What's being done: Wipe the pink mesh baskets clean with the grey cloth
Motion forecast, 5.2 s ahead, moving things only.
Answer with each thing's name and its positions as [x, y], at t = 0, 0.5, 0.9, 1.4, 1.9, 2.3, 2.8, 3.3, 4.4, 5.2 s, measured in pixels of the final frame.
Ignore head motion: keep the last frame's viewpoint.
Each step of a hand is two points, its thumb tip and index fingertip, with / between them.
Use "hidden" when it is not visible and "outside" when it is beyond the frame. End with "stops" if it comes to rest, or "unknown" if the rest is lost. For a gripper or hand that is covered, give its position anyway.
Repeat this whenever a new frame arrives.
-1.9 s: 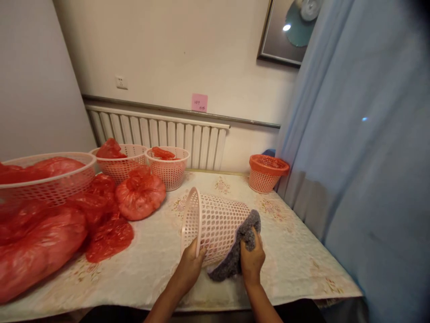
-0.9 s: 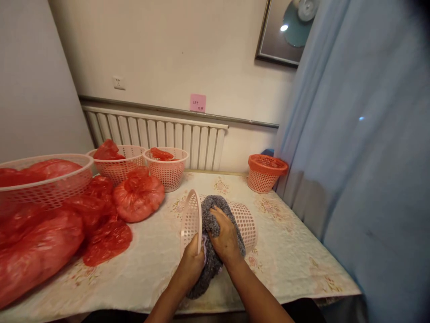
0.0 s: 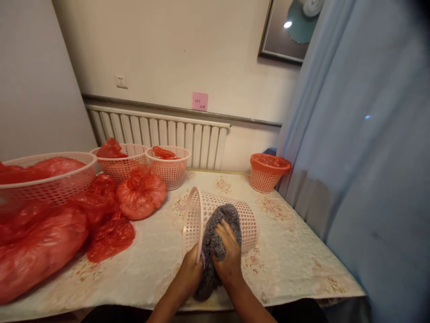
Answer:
grey cloth: [217, 246] [217, 242] [221, 245] [247, 243] [217, 247] [218, 242] [224, 242] [245, 243] [219, 244] [242, 247]
left hand: [209, 251]/[215, 240] [210, 263]/[217, 250] [211, 248]/[216, 235] [210, 253]/[214, 244] [209, 259]/[215, 248] [210, 270]/[217, 261] [212, 249]/[215, 237] [210, 250]/[213, 241] [208, 257]/[214, 236] [209, 248]/[211, 238]
right hand: [215, 249]/[214, 229] [214, 225]/[210, 207] [222, 229]/[219, 211] [254, 230]/[259, 219] [209, 243]/[207, 225] [213, 225]/[209, 208] [225, 225]/[221, 208] [252, 231]/[257, 219] [215, 234]/[209, 214] [248, 235]/[253, 220]

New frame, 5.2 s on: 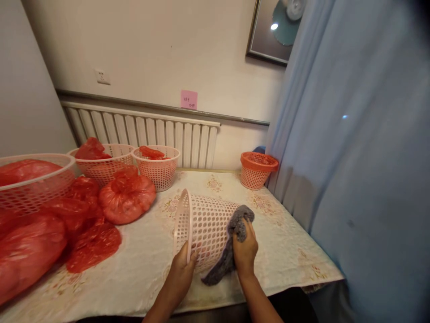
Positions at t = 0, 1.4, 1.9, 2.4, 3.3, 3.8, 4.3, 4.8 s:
grey cloth: [232, 244] [223, 245] [235, 242] [214, 247] [213, 244] [239, 244] [206, 247] [208, 242]
left hand: [198, 248]/[200, 238] [200, 254]/[199, 248] [199, 256]/[198, 249] [197, 252]/[200, 241] [199, 249]/[201, 241] [198, 251]/[200, 243] [194, 263]/[199, 248] [198, 247]/[201, 233]
right hand: [237, 232]/[242, 217] [222, 238]/[220, 221] [240, 228]/[241, 215] [210, 252]/[210, 232] [214, 230]/[209, 213] [246, 232]/[249, 219] [199, 239]/[194, 220] [204, 235]/[200, 215]

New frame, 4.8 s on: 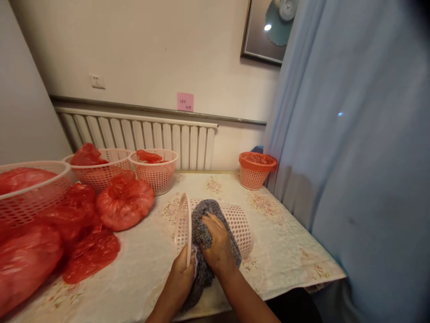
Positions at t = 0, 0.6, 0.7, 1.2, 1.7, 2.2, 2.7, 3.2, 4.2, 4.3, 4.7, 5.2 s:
grey cloth: [209, 247] [236, 246] [234, 247] [206, 248] [209, 247] [238, 240] [223, 246] [207, 242] [237, 241] [235, 243] [207, 249] [209, 244]
left hand: [198, 253]/[202, 238] [196, 256]/[199, 247] [196, 259]/[200, 249] [195, 266]/[200, 250] [197, 253]/[200, 237] [198, 249]/[201, 240] [196, 252]/[200, 241] [195, 266]/[199, 252] [196, 249]/[200, 240] [196, 250]/[199, 241] [195, 257]/[201, 240] [199, 260]/[204, 239]
right hand: [204, 239]/[200, 219] [243, 234]/[246, 219] [237, 240]/[241, 224] [200, 244]/[193, 223] [202, 236]/[197, 215] [241, 221]/[239, 208] [223, 245]/[223, 226] [199, 225]/[193, 209] [245, 224]/[249, 216] [242, 229]/[247, 218] [199, 254]/[196, 233] [201, 231]/[197, 212]

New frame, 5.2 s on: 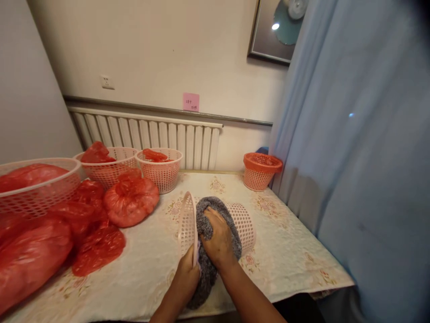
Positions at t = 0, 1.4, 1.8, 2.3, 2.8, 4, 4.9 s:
grey cloth: [213, 245] [212, 242] [217, 243] [238, 239] [211, 243] [222, 246] [216, 244]
left hand: [202, 260]/[208, 239] [204, 269]/[210, 257] [204, 246]/[207, 235] [203, 249]/[206, 240] [200, 265]/[205, 250] [204, 251]/[208, 240] [205, 246]/[208, 237]
right hand: [205, 231]/[201, 212] [205, 225]/[199, 208] [215, 227]/[211, 209] [245, 224]/[247, 212] [203, 236]/[198, 218] [220, 247]/[221, 229] [213, 233]/[209, 216]

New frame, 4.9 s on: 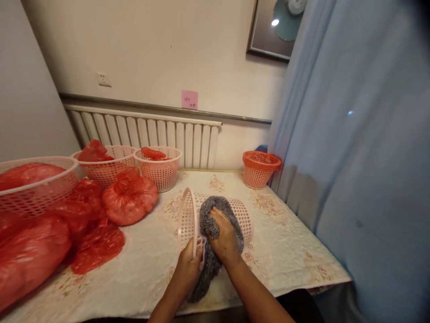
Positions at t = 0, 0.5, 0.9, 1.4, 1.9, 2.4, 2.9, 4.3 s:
grey cloth: [215, 241] [239, 235] [213, 246] [213, 244] [230, 235] [227, 244] [212, 241] [211, 242]
left hand: [204, 243]/[207, 234] [204, 248]/[206, 238] [205, 259]/[210, 247] [202, 262]/[209, 242] [205, 250]/[207, 241] [203, 252]/[207, 241] [201, 263]/[206, 246] [201, 267]/[207, 253]
right hand: [212, 231]/[208, 213] [246, 221]/[250, 211] [209, 245]/[208, 227] [206, 235]/[202, 215] [232, 218]/[231, 205] [227, 243]/[228, 226] [205, 231]/[200, 212] [203, 236]/[199, 219]

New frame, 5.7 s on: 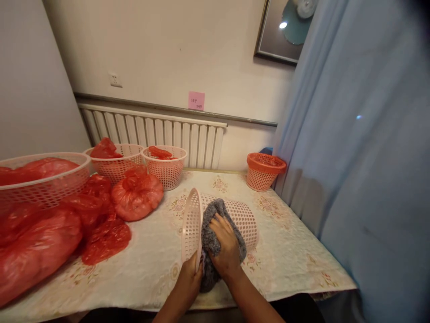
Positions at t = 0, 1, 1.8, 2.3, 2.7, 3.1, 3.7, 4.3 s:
grey cloth: [218, 241] [230, 239] [226, 240] [217, 234] [229, 237] [245, 238] [218, 241] [221, 240]
left hand: [206, 258]/[212, 247] [207, 247]/[209, 236] [210, 246]/[211, 237] [207, 252]/[210, 239] [210, 236]/[211, 228] [209, 239]/[209, 233] [207, 251]/[210, 241] [211, 246]/[212, 236]
right hand: [210, 242]/[207, 225] [228, 226]/[225, 211] [223, 245]/[222, 228] [209, 217]/[205, 204] [228, 218]/[225, 204] [251, 225]/[255, 212] [208, 245]/[205, 228] [217, 238]/[214, 221]

